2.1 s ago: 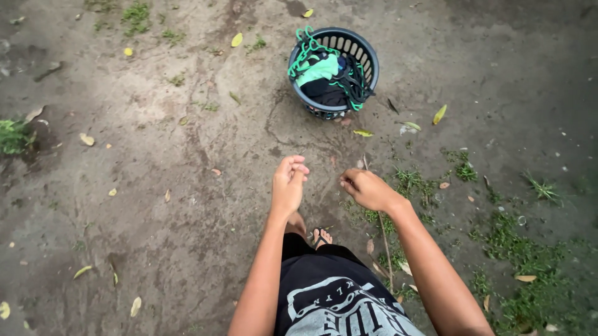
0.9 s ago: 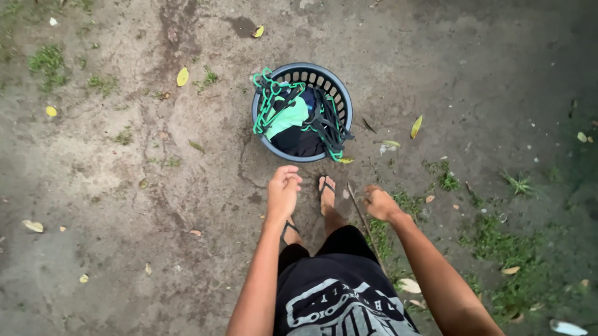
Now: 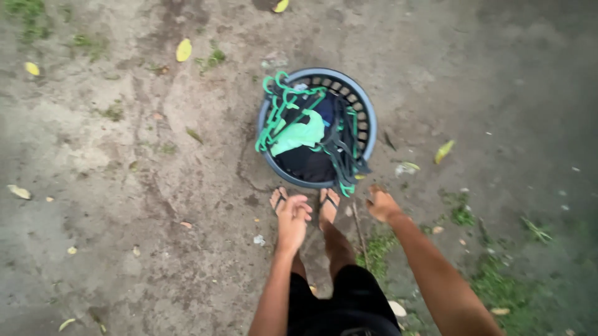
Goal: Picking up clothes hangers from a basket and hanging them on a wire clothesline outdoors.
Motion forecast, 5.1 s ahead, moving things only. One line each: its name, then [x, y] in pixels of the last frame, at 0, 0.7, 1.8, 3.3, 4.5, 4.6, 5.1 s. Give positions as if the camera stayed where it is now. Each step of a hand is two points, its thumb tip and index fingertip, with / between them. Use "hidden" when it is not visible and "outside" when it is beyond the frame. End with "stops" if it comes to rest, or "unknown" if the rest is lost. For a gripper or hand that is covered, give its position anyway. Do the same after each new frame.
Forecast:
bunch of black and green hangers: [344, 149] [334, 140] [344, 143] [341, 166] outside outside outside
left hand: [302, 210]/[307, 200] [300, 169]/[304, 161] [306, 182]/[308, 174] [350, 175]/[334, 166] outside outside outside
right hand: [367, 198]/[371, 190] [327, 162]/[338, 147] [335, 170]/[347, 158] [354, 201]/[358, 194] outside outside outside

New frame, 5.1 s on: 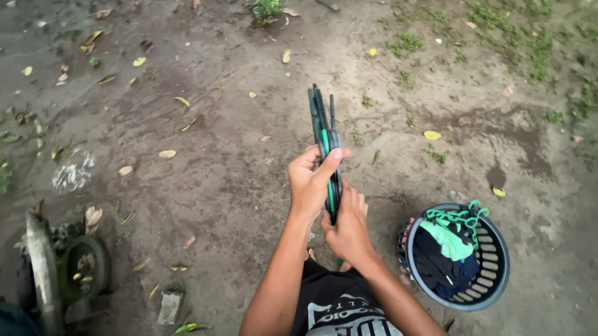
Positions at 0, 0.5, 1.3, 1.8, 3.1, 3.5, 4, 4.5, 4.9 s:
bunch of black and green hangers: [329, 163] [301, 174] [203, 210] [121, 238] outside outside outside outside outside
left hand: [342, 152]/[345, 149] [289, 141]/[294, 139] [162, 188]/[181, 199] [46, 221]/[74, 238] outside outside outside outside outside
right hand: [325, 217]/[342, 179] [325, 179]/[323, 143] [205, 182]/[195, 164] [121, 207]/[115, 190] [17, 181]/outside outside outside outside outside

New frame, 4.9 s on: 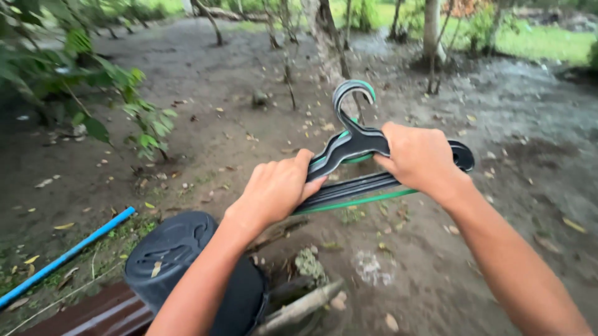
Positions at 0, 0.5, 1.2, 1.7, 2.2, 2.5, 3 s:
bunch of black and green hangers: [360, 161] [365, 51] outside outside outside outside outside
left hand: [320, 183]/[308, 164] [318, 78]/[293, 66] outside outside outside outside outside
right hand: [373, 156]/[392, 143] [381, 44]/[405, 35] outside outside outside outside outside

